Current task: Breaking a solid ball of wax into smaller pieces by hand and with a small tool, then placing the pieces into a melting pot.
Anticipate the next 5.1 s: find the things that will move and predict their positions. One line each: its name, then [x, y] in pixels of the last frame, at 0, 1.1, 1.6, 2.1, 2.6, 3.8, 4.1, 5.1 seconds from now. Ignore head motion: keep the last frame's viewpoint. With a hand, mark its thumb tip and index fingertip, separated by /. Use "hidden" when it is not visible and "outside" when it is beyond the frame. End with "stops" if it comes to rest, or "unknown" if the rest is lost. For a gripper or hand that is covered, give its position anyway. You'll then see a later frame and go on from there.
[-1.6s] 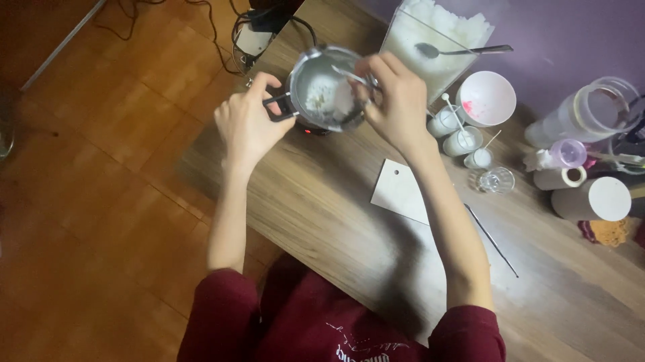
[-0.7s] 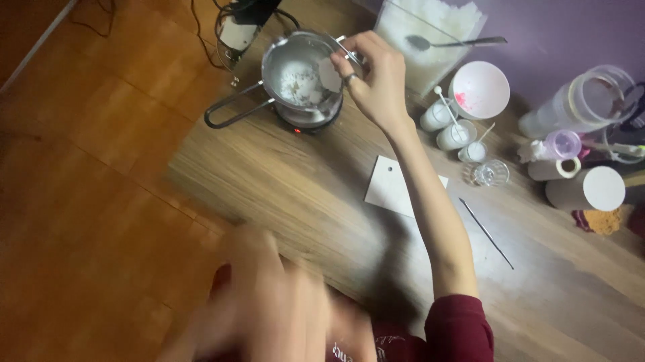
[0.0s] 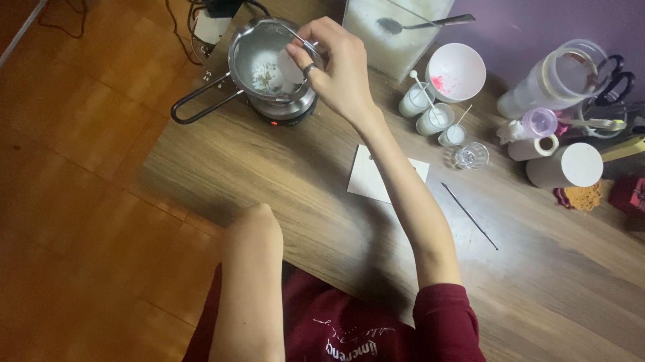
small metal spatula tool: [305, 43] [320, 12] [310, 74] [316, 89] [336, 23] [300, 47] stops
white wax ball with wick: [291, 66] [268, 69] [267, 75] [255, 72] [247, 52] [258, 56] [261, 53] [263, 64]
left hand: [278, 145]/[297, 184] [265, 59]/[267, 63] [304, 54]/[305, 71] [293, 47]/[290, 59] [237, 42]/[245, 38] [249, 48]/[250, 48] [254, 43]/[250, 50] [249, 52]/[252, 55]
right hand: [291, 46]/[299, 51] [329, 21]/[312, 34] [317, 77]/[304, 86] [301, 101]/[303, 91] [305, 30]/[305, 38] [289, 45]/[295, 53] [293, 43]/[297, 51] [293, 48]/[292, 47]

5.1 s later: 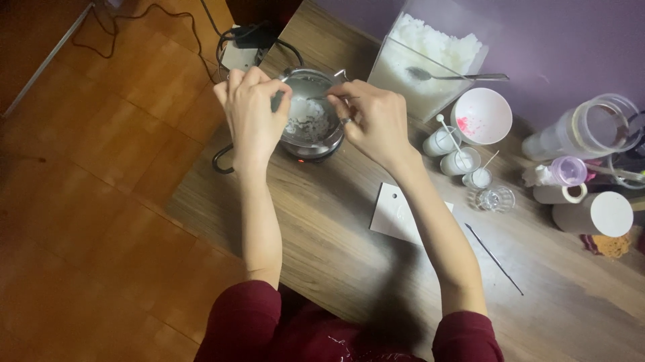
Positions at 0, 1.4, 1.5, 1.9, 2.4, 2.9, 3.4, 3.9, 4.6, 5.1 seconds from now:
small metal spatula tool: [334, 97] [324, 105] [324, 110] [321, 104] [326, 108] [363, 98] [364, 106] [355, 114] [339, 129] [329, 128]
left hand: [286, 95]/[288, 98] [287, 84]/[283, 89] [287, 89]/[283, 93] [287, 93]/[285, 96] [287, 92]/[285, 96] [290, 88]/[291, 94] [297, 102]/[296, 106] [298, 120]/[297, 125] [301, 112]/[301, 117] [302, 113]/[300, 115]
right hand: [332, 98]/[330, 96] [322, 99]/[329, 115] [312, 111]/[319, 117] [316, 101]/[319, 106] [320, 107]/[322, 106] [366, 91]/[359, 95] [374, 102]/[365, 104] [357, 109]/[351, 114] [339, 129]/[334, 126] [330, 130]/[326, 130]

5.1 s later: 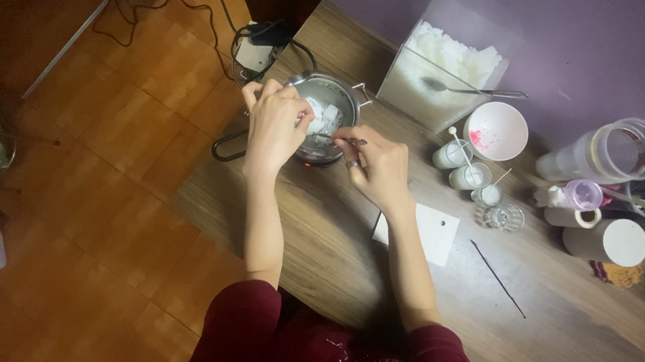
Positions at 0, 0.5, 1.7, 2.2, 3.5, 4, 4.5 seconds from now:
small metal spatula tool: [337, 138] [340, 134] [342, 140] [346, 135] stops

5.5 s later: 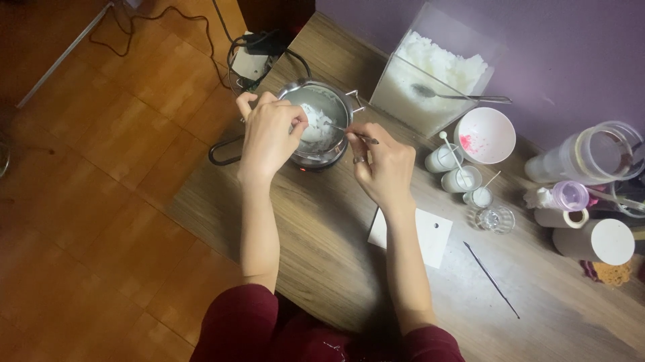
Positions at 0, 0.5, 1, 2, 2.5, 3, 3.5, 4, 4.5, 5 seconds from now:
small metal spatula tool: [352, 133] [339, 145] [334, 124] [340, 142] [335, 130] [338, 130] [339, 138] [337, 137] [341, 128] [326, 142]
left hand: [305, 126]/[303, 129] [304, 124]/[302, 128] [302, 123]/[302, 128] [300, 125]/[300, 129] [302, 124]/[299, 128] [302, 124]/[300, 127] [301, 123]/[299, 125] [302, 124]/[299, 126] [300, 123]/[298, 126] [300, 111]/[297, 115]
right hand: [352, 132]/[347, 133] [337, 142]/[335, 146] [341, 129]/[333, 127] [340, 140]/[334, 141] [342, 129]/[338, 132] [341, 130]/[337, 133] [340, 135]/[335, 139] [337, 136]/[333, 138] [344, 127]/[339, 129] [326, 140]/[322, 143]

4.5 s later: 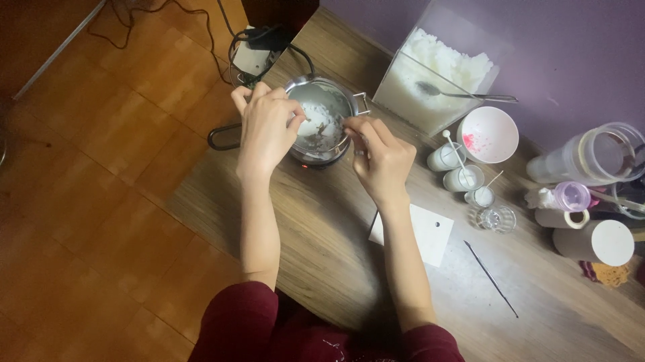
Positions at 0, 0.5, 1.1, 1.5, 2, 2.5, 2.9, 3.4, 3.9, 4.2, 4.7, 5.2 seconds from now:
small metal spatula tool: [346, 125] [331, 139] [338, 141] [341, 138] [335, 134] [338, 137] [340, 135] [338, 136] [331, 134] [331, 136] [327, 133] [331, 141]
left hand: [303, 119]/[301, 123] [303, 107]/[301, 111] [304, 99]/[301, 107] [305, 108]/[302, 113] [303, 113]/[299, 116] [302, 113]/[298, 117] [304, 121]/[300, 124] [302, 111]/[300, 116] [300, 122]/[299, 127] stops
right hand: [349, 124]/[344, 126] [330, 137]/[326, 140] [348, 132]/[338, 135] [344, 132]/[338, 136] [337, 135]/[335, 137] [342, 132]/[338, 135] [340, 135]/[337, 136] [337, 134]/[333, 136] [333, 138]/[328, 140] [336, 140]/[331, 141] [332, 139]/[325, 140] [337, 140]/[332, 143]

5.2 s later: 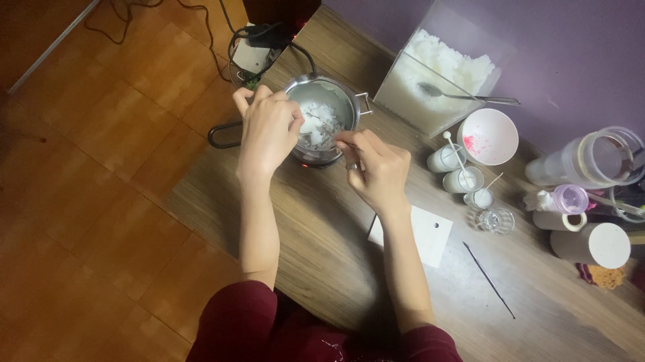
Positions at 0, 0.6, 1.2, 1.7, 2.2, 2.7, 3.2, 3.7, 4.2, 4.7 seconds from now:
small metal spatula tool: [334, 141] [333, 132] [334, 132] [331, 133] [335, 141] [341, 138] [348, 136] [353, 133] [351, 134] [353, 118]
right hand: [339, 139]/[335, 143] [338, 139]/[332, 142] [340, 140]/[334, 143] [335, 140]/[329, 141] [336, 141]/[334, 145] [343, 135]/[340, 139] [350, 131]/[345, 135] [358, 129]/[351, 135] [352, 130]/[348, 135] [359, 122]/[352, 125]

